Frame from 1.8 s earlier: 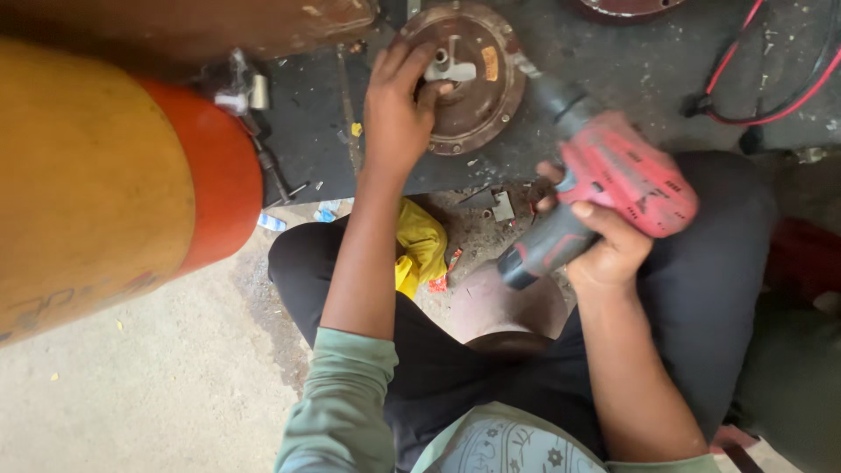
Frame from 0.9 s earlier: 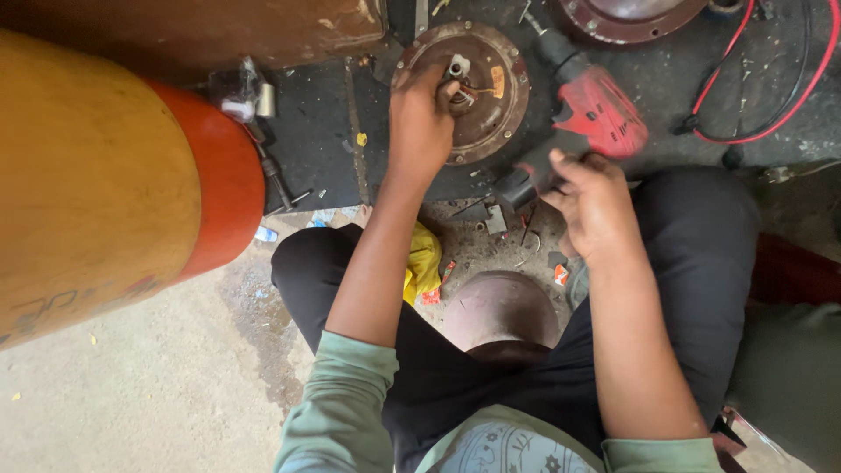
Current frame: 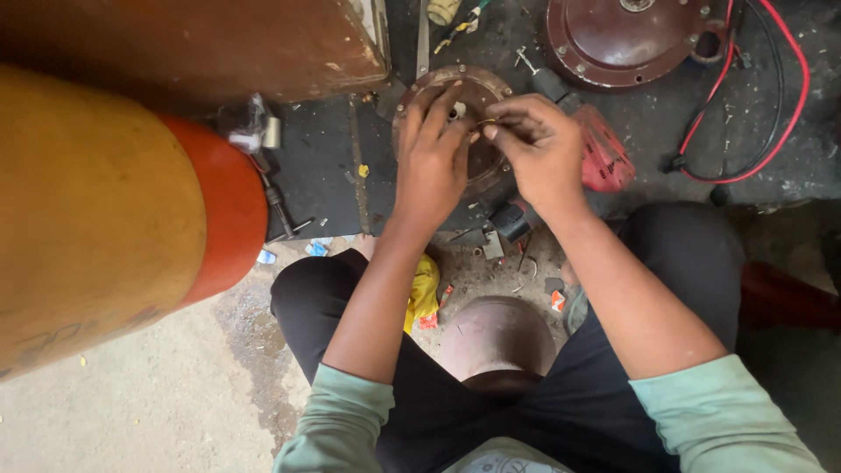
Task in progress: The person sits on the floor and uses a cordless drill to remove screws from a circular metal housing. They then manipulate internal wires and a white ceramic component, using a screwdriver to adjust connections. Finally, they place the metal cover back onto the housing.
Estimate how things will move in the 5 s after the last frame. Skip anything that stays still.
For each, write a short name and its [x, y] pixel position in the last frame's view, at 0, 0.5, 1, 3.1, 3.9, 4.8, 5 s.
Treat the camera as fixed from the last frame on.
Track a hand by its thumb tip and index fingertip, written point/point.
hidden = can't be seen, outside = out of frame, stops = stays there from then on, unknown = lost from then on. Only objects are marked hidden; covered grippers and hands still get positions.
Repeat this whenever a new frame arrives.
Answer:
round brown fan motor housing with bracket and wires: [459, 131] [460, 193] [460, 215] [505, 281] [545, 286] [564, 283] [567, 284]
left hand: [464, 135]/[469, 118] [478, 197]/[470, 185] [474, 220]/[478, 207] [479, 294]/[471, 271] [518, 288]/[518, 278] [537, 289]/[528, 288] [535, 292]/[526, 292]
right hand: [487, 130]/[490, 109] [487, 191]/[489, 173] [494, 217]/[492, 208] [773, 199]/[807, 160] [543, 323]/[564, 313] [556, 315]/[580, 311] [554, 324]/[580, 327]

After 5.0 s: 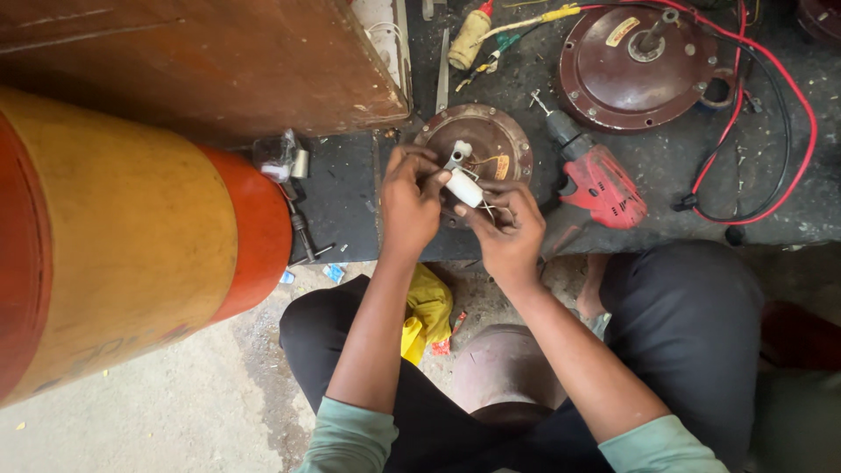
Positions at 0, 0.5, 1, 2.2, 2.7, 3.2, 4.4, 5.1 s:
round brown fan motor housing with bracket and wires: [473, 164] [456, 184] [447, 179] [438, 142] [428, 132] [418, 128] [412, 75] [412, 75]
white cylindrical capacitor: [464, 188] [453, 206] [440, 194] [432, 148] [416, 137] [397, 129] [382, 60] [382, 60]
left hand: [444, 174]/[436, 173] [431, 197]/[423, 196] [429, 201]/[423, 189] [423, 160]/[412, 153] [405, 148]/[403, 141] [397, 131]/[390, 124] [433, 143]/[434, 129] [421, 147]/[418, 139]
right hand: [464, 207]/[487, 207] [460, 225]/[468, 209] [455, 215]/[456, 200] [442, 175]/[446, 152] [432, 169]/[433, 133] [421, 168]/[429, 134] [456, 110]/[448, 74] [453, 127]/[446, 114]

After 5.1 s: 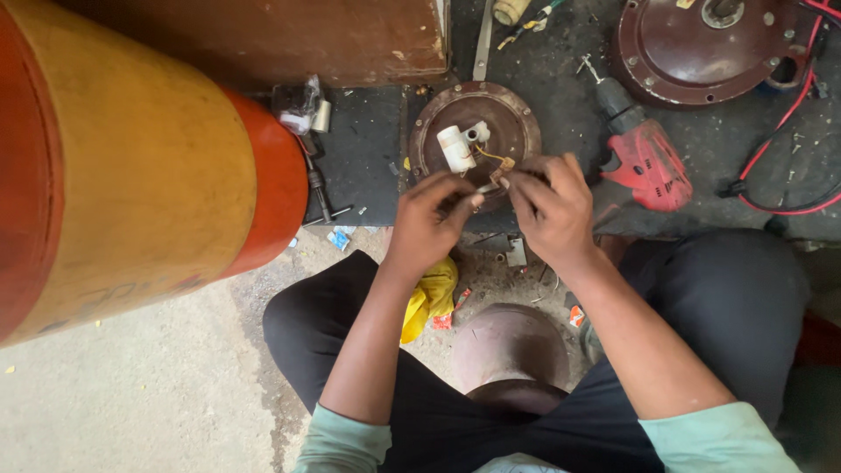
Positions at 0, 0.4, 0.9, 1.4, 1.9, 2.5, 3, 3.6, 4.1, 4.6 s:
left hand: [475, 201]/[472, 192] [484, 187]/[485, 173] [483, 180]/[488, 164] [480, 170]/[484, 160] [482, 165]/[488, 157] [484, 163]/[490, 153] [481, 163]/[488, 153] [466, 153]/[463, 133] [430, 185]/[457, 162] [473, 155]/[485, 137]
right hand: [512, 183]/[510, 173] [504, 188]/[500, 176] [503, 184]/[503, 168] [496, 172]/[503, 159] [502, 168]/[504, 155] [504, 161]/[499, 166] [508, 155]/[501, 159] [512, 142]/[504, 155] [511, 108]/[510, 94] [499, 120]/[497, 97]

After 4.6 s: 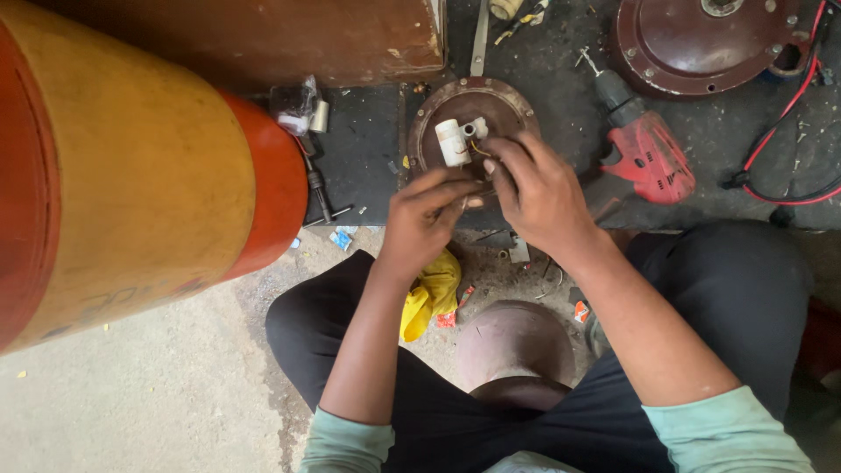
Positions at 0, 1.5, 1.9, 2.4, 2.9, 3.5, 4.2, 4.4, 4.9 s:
left hand: [467, 198]/[478, 182] [476, 187]/[476, 185] [477, 187]/[478, 186] [473, 181]/[477, 183] [469, 174]/[474, 180] [471, 178]/[476, 180] [469, 170]/[470, 166] [427, 173]/[431, 148] [481, 175]/[487, 155]
right hand: [492, 166]/[489, 145] [489, 193]/[489, 176] [486, 198]/[491, 190] [483, 198]/[487, 188] [483, 196]/[482, 173] [491, 194]/[490, 180] [522, 146]/[514, 163] [509, 179]/[511, 146] [521, 179]/[505, 154]

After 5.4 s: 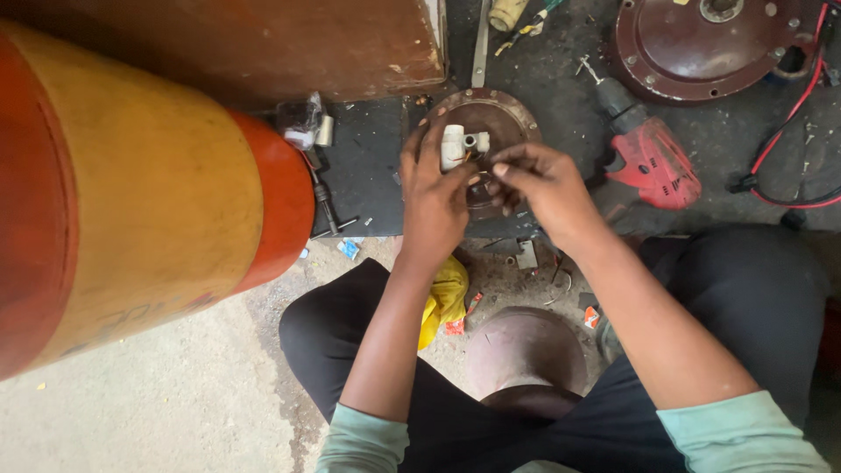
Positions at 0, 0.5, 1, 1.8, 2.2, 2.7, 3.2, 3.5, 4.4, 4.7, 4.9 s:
left hand: [462, 180]/[477, 165] [465, 180]/[479, 166] [459, 185]/[477, 167] [444, 176]/[455, 140] [462, 168]/[453, 171] [460, 191]/[469, 165] [443, 163]/[444, 173] [454, 191]/[456, 169] [452, 178]/[455, 168] stops
right hand: [500, 170]/[494, 163] [496, 190]/[495, 176] [508, 172]/[506, 170] [500, 170]/[508, 155] [481, 181]/[466, 144] [483, 180]/[478, 139] [474, 179]/[475, 142] [476, 181]/[487, 123] [470, 182]/[478, 136] stops

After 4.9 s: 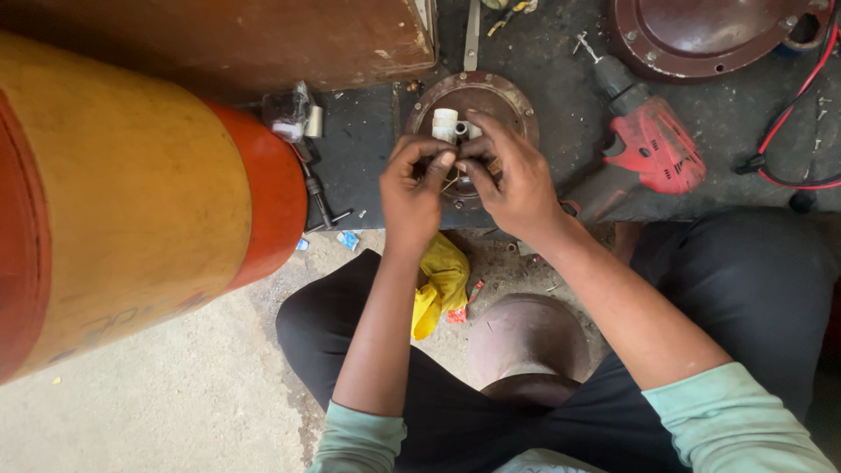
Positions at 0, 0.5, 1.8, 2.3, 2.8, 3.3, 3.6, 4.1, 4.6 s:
left hand: [451, 157]/[449, 153] [448, 151]/[441, 152] [382, 144]/[382, 124] [466, 178]/[485, 154] [465, 172]/[478, 157] [472, 160]/[469, 146] [476, 161]/[471, 142] [481, 158]/[473, 147] [485, 157]/[474, 155]
right hand: [464, 163]/[471, 112] [468, 162]/[467, 121] [524, 151]/[530, 135] [492, 177]/[490, 158] [497, 166]/[491, 159] [504, 149]/[496, 121] [498, 153]/[495, 120] [501, 158]/[494, 124] [500, 161]/[495, 126]

